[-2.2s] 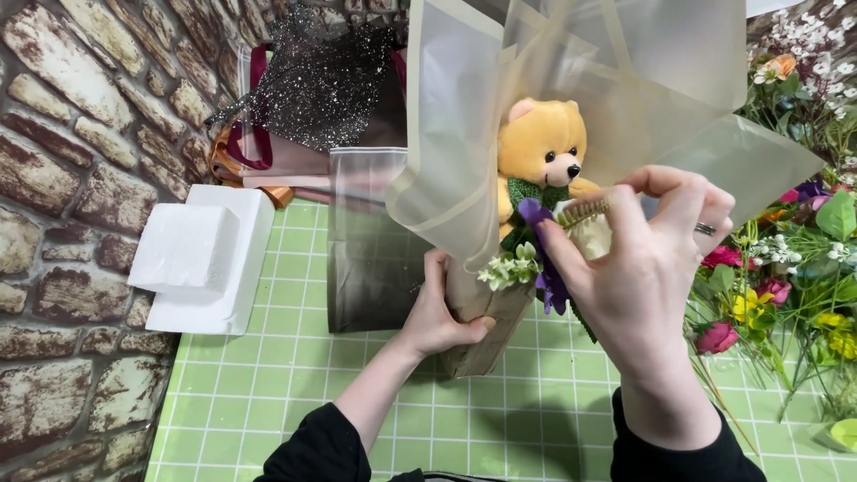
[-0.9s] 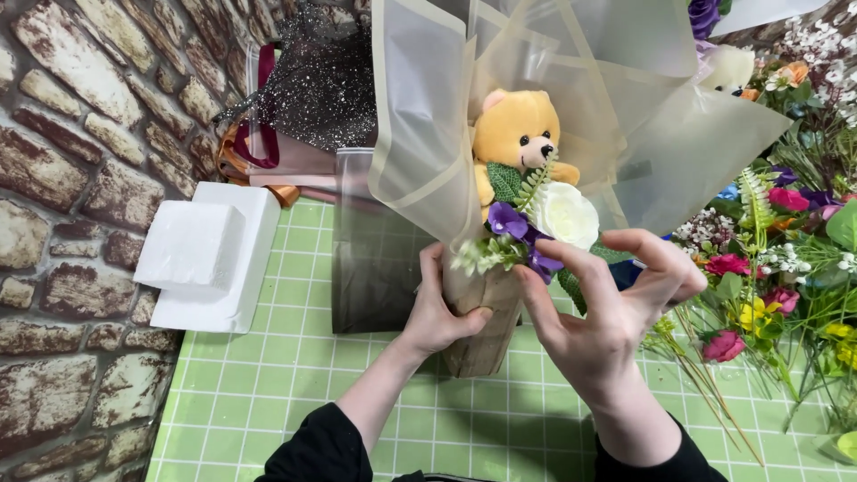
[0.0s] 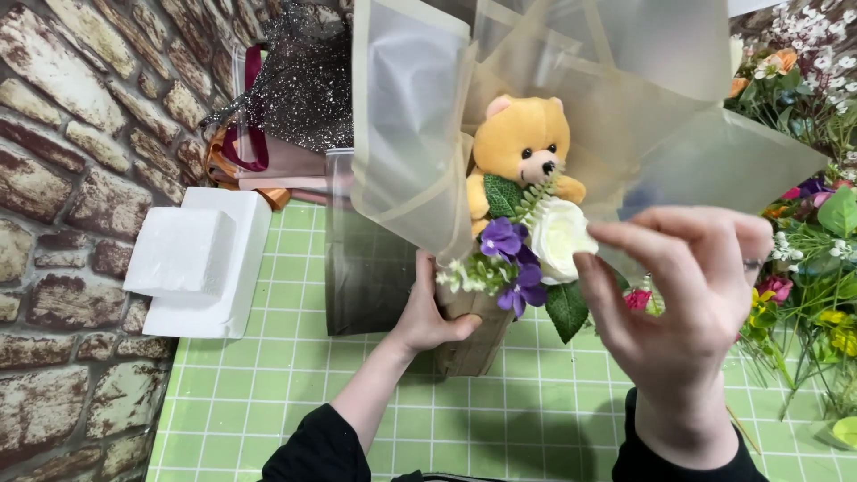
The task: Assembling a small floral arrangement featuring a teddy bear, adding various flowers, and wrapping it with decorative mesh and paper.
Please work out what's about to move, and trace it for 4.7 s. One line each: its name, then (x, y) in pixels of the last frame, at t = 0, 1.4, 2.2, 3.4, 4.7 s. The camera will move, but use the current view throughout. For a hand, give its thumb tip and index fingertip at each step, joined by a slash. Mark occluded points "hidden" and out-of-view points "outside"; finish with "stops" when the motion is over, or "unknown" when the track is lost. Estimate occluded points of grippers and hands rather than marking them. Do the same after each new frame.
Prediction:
teddy bear bouquet with translucent wrap and cardboard base: (516, 201) (494, 199) (478, 204) (430, 166) (428, 169)
left hand: (478, 315)/(450, 250) (465, 315)/(433, 242) (467, 318)/(458, 273) (451, 291)/(406, 221) (451, 293)/(408, 219)
right hand: (584, 241)/(599, 228) (547, 283)/(549, 297) (740, 317)/(724, 313) (800, 316)/(792, 301) (837, 331)/(854, 310)

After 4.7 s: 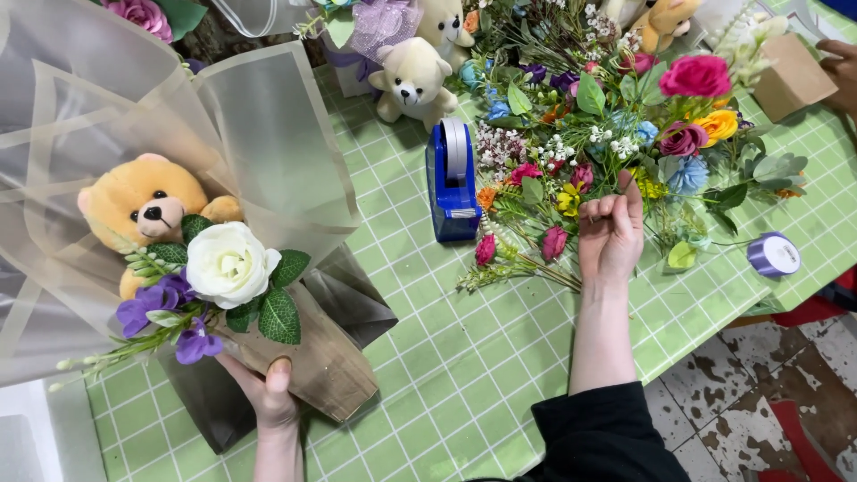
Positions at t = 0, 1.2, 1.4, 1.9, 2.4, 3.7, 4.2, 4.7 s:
teddy bear bouquet with translucent wrap and cardboard base: (181, 254) (251, 249) (242, 269) (236, 315) (234, 320) (294, 337) stops
hot pink rose stem with greenery: (690, 87) (593, 125) hidden hidden hidden (363, 220) (354, 223) (373, 247)
left hand: (280, 362)/(200, 311) (277, 392)/(211, 332) (231, 417)/(178, 348) (213, 419)/(202, 378) (218, 404)/(207, 373) (271, 427)/(249, 381) stops
right hand: (621, 196)/(624, 173) (560, 211)/(562, 198) (575, 224)/(581, 199) (590, 208)/(585, 193) (574, 202)/(577, 197) (338, 291)/(346, 283) (335, 300)/(346, 283) (335, 311)/(329, 303)

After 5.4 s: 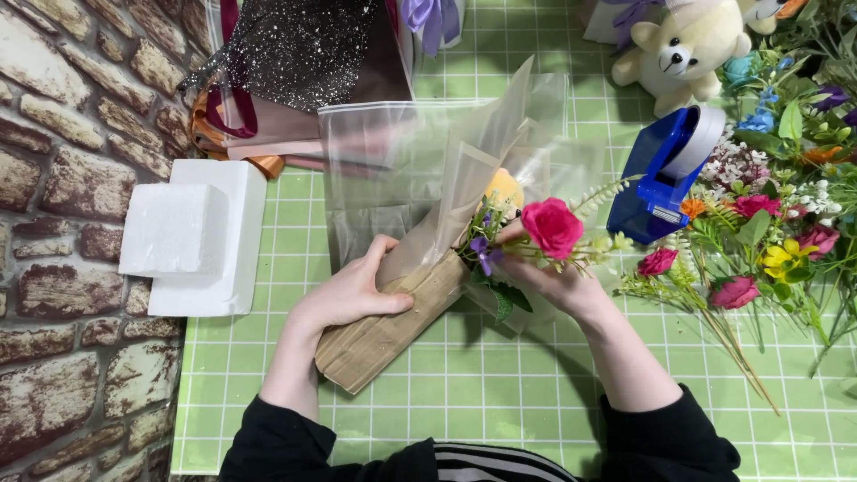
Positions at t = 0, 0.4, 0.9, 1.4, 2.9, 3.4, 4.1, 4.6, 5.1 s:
hot pink rose stem with greenery: (552, 233) (562, 208) (527, 232) (524, 227) (612, 177) (601, 169) (578, 170) (530, 210) (512, 226)
right hand: (499, 273)/(491, 251) (517, 231)/(510, 226) (501, 252)/(504, 236) (493, 246)/(503, 227) (570, 194)/(569, 190) (543, 208)/(548, 189) (517, 212)/(525, 191) (498, 245)/(504, 227) (492, 257)/(487, 230)

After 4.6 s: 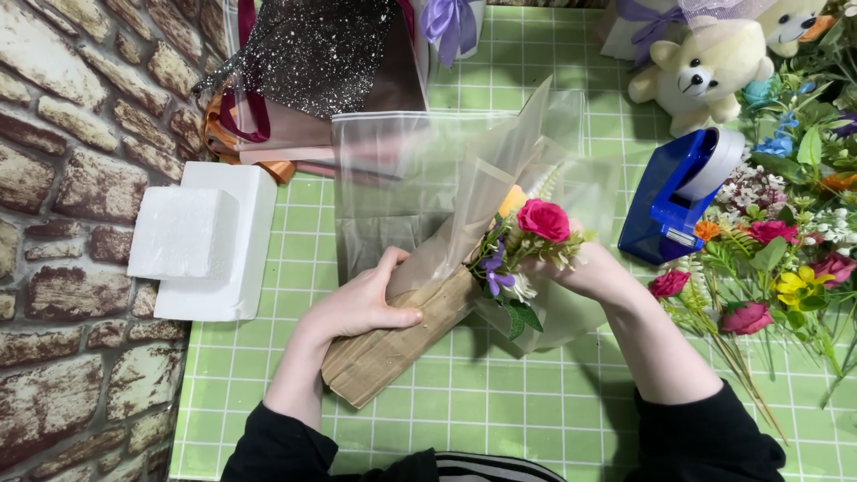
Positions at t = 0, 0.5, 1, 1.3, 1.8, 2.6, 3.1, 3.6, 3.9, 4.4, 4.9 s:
teddy bear bouquet with translucent wrap and cardboard base: (474, 257) (473, 257) (474, 257) (471, 258) (472, 257) (484, 202) (479, 171) (493, 177) (489, 175) (443, 164) (435, 167)
hot pink rose stem with greenery: (542, 228) (522, 242) (517, 248) (516, 251) (506, 253) (505, 221) (519, 255) (531, 251) (515, 228) (451, 202) (428, 210)
left hand: (417, 326)/(408, 278) (416, 325)/(408, 278) (416, 325)/(408, 277) (416, 325)/(409, 277) (416, 325)/(407, 278) (420, 309)/(400, 233) (453, 295)/(389, 205) (466, 298)/(410, 216) (465, 294)/(425, 223) (437, 280)/(379, 201) (429, 281)/(422, 254)
right hand: (509, 262)/(515, 243) (501, 273)/(496, 245) (487, 272)/(497, 267) (481, 286)/(492, 271) (486, 279)/(500, 270) (509, 281)/(500, 288) (510, 301)/(529, 285) (501, 303)/(511, 260) (450, 309)/(437, 308) (484, 280)/(483, 284) (513, 277)/(519, 270)

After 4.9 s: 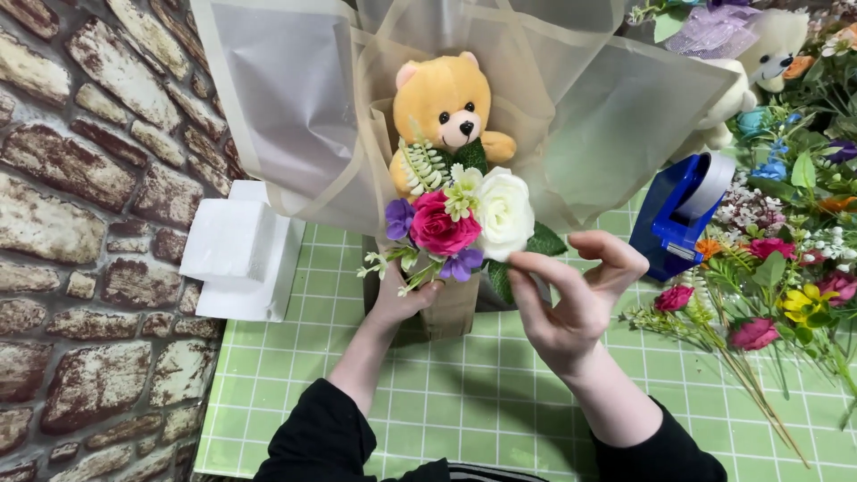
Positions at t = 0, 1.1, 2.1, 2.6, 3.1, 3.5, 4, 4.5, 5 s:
teddy bear bouquet with translucent wrap and cardboard base: (451, 181) (470, 230) (515, 223) (515, 216) (478, 225) (482, 219) stops
hot pink rose stem with greenery: (445, 221) (469, 246) (532, 169) (532, 165) (467, 178) (481, 176) stops
black glitter mesh: (309, 81) (309, 81) (309, 81) (309, 81) (309, 81) (309, 81) (309, 81) (339, 61) (267, 77)
dark brown and mauve wrapping sheets: (313, 131) (313, 131) (313, 131) (313, 131) (313, 131) (313, 131) (313, 131) (313, 131) (301, 26)
left hand: (444, 281)/(438, 258) (457, 343)/(441, 288) (480, 316)/(471, 261) (469, 306)/(469, 267) (459, 275)/(453, 235) (457, 277)/(453, 235) (404, 202)/(407, 185) (402, 131)/(388, 104) (320, 107)/(301, 78)
right hand: (517, 262)/(521, 255) (512, 360)/(500, 285) (541, 311)/(501, 293) (540, 291)/(502, 282) (499, 297)/(501, 277) (542, 283)/(548, 255) (528, 279)/(534, 251) stops

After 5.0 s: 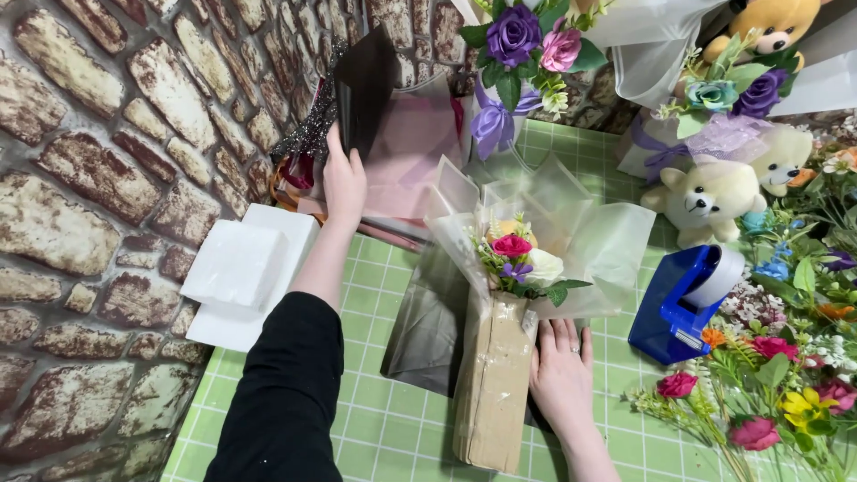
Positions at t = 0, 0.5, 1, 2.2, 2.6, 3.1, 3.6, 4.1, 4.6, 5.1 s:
hot pink rose stem with greenery: (510, 246) (510, 246) (510, 246) (513, 249) (513, 253) (512, 250) (512, 250) (515, 255) (536, 271) (525, 258)
black glitter mesh: (311, 123) (354, 120) (300, 124) (344, 138) (344, 138) (339, 121) (360, 127) (383, 176) stops
dark brown and mauve wrapping sheets: (364, 91) (407, 140) (346, 124) (407, 176) stops
left hand: (350, 152)/(337, 122) (403, 194)/(404, 184) (327, 155)/(329, 121) (499, 339)/(462, 308) (498, 343)/(463, 313) (363, 183)/(360, 152) (351, 153)/(345, 153) (501, 345)/(497, 287) (508, 347)/(505, 284) (422, 271)/(437, 235)
right hand: (533, 345)/(541, 318) (512, 352)/(538, 322) (513, 351)/(540, 320) (518, 356)/(535, 318) (536, 352)/(546, 323) (536, 347)/(545, 317) (553, 338)/(562, 320) (530, 282)/(528, 256) (550, 289)/(549, 290) (591, 308)/(598, 289)

